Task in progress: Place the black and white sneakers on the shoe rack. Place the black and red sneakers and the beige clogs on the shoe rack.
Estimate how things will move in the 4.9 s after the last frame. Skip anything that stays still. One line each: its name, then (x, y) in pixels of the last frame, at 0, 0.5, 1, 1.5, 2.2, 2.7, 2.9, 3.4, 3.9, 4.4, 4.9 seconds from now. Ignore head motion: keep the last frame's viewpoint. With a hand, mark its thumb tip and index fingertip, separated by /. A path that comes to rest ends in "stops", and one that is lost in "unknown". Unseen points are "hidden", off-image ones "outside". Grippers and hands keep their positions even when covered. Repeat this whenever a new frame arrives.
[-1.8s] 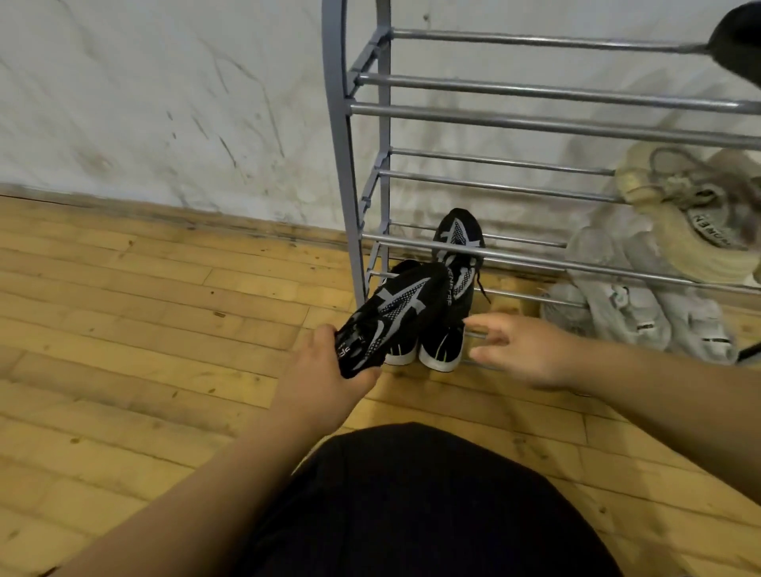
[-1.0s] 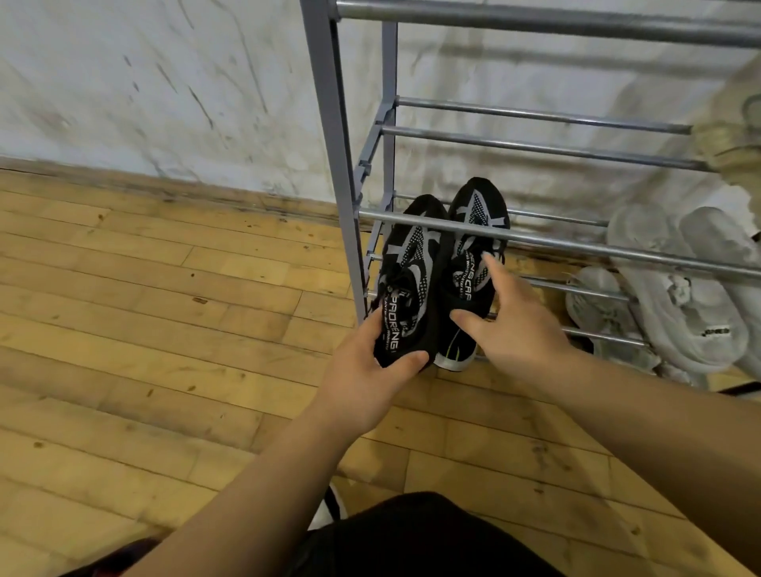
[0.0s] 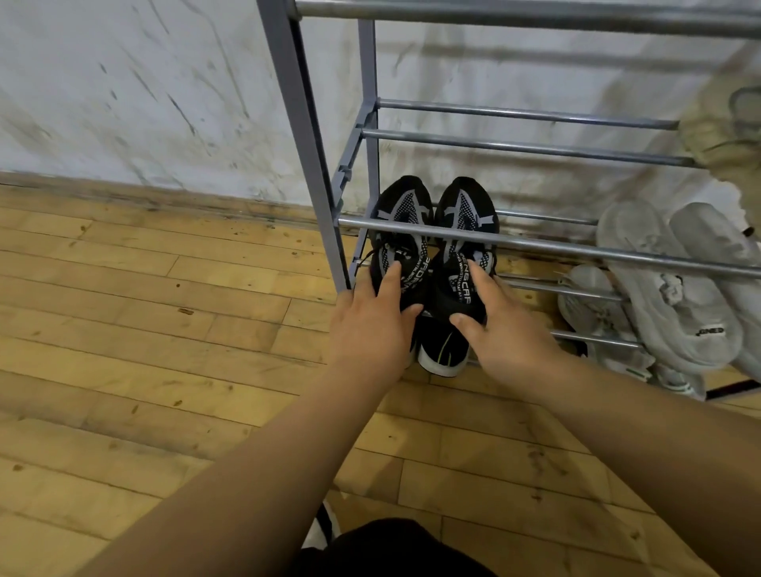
beige clog: hidden hidden hidden hidden outside outside outside (14, 553) (29, 502) hidden hidden
left hand: (415, 297)/(389, 254) (393, 304)/(379, 263) (389, 307)/(378, 263) (189, 463)/(146, 424) outside outside outside outside/(76, 552) outside/(61, 553) outside unknown
right hand: (453, 310)/(473, 253) (434, 310)/(456, 258) (439, 311)/(459, 253) (299, 365)/(298, 324) outside outside outside (107, 547)/(123, 417) (95, 519)/(148, 405) (31, 326)/outside unknown

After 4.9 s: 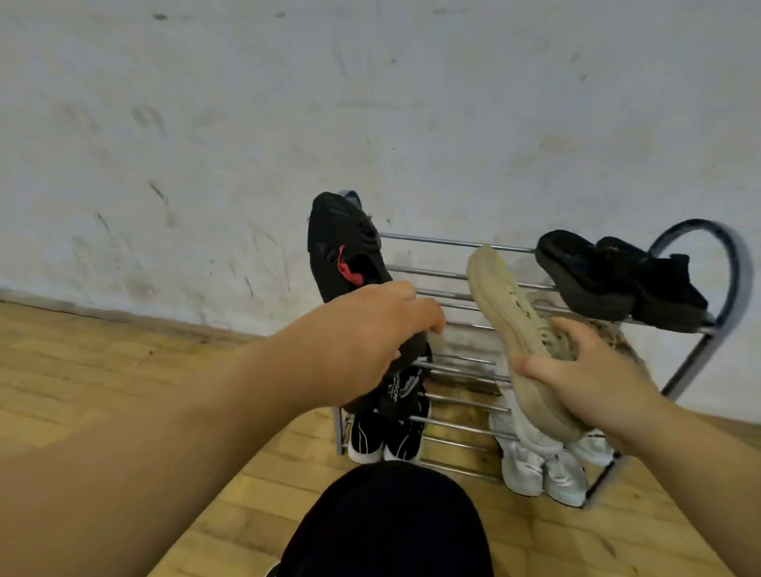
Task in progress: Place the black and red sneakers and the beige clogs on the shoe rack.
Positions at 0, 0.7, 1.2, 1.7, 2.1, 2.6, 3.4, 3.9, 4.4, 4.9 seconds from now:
black and red sneaker: (357, 280) (399, 256) (392, 248) (379, 246) stops
beige clog: (527, 341) (494, 276) (479, 266) (480, 269) (469, 287) (455, 349) (420, 322) (434, 332) stops
left hand: (397, 346)/(442, 325) (411, 276)/(414, 248) (403, 291)/(408, 256) (383, 281)/(375, 246) (372, 267)/(370, 239) (366, 267)/(370, 238) (368, 274)/(366, 237) (583, 385)/(569, 317) outside outside
right hand: (512, 352)/(540, 310) (489, 287)/(530, 248) (475, 325)/(498, 269) (483, 327)/(505, 262) (520, 338)/(487, 274) (468, 370)/(448, 335) (396, 336)/(429, 319) (624, 442)/(634, 424) outside outside

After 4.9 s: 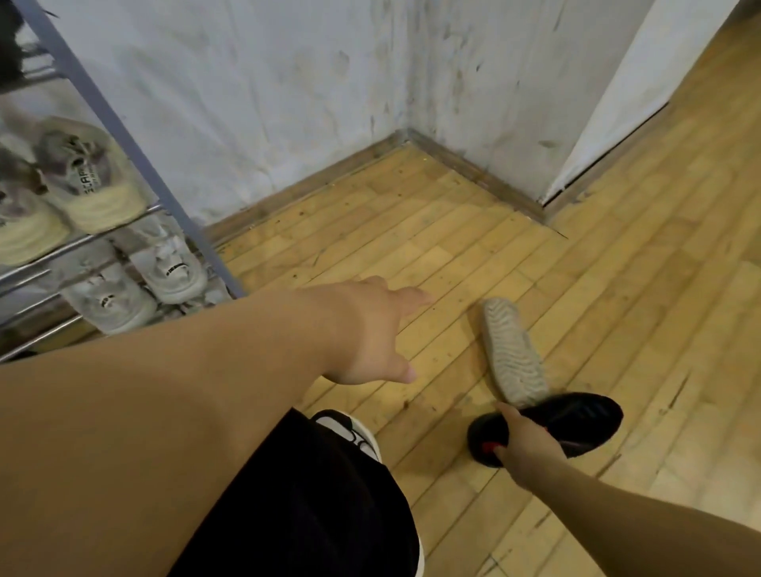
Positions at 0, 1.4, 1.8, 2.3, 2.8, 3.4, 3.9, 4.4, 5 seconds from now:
black and red sneaker: (547, 428) (400, 338) (400, 329) (395, 327) (381, 314) hidden hidden hidden outside
beige clog: (514, 352) (511, 347) (505, 349) (459, 350) (462, 330) (63, 228) outside outside outside
left hand: (415, 368)/(430, 284) (396, 371)/(407, 277) (400, 360)/(409, 272) (396, 359)/(401, 267) (387, 348)/(383, 253) unknown
right hand: (501, 445)/(500, 399) (494, 399)/(541, 362) (496, 403)/(529, 360) (506, 369)/(508, 371) (497, 349)/(510, 313) (159, 107)/(89, 69) outside outside outside

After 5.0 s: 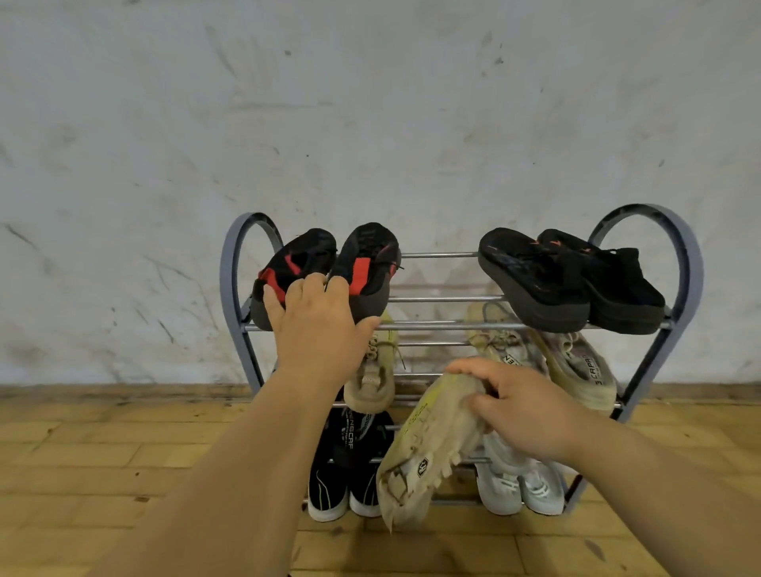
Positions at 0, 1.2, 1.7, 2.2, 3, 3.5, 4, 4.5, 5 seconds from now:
beige clog: (373, 369) (373, 369) (373, 369) (373, 369) (373, 369) (363, 370) (367, 371) (361, 367) (356, 369)
beige clog: (428, 449) (470, 393) (319, 450) (304, 375) (318, 376) (314, 362) (317, 361) (311, 360) (311, 360)
left hand: (378, 312)/(344, 290) (445, 498)/(470, 376) (303, 484)/(335, 402) (313, 419)/(310, 379) (331, 434)/(318, 374) (330, 399)/(303, 363) (324, 396)/(312, 366) (293, 397)/(296, 376) (316, 416)/(301, 371)
right hand: (469, 392)/(441, 364) (546, 326)/(527, 302) (471, 452)/(459, 422) (389, 442)/(388, 386) (376, 415)/(370, 369) (379, 419)/(372, 370) (372, 421)/(379, 356) (354, 402)/(374, 354) (346, 417)/(365, 356)

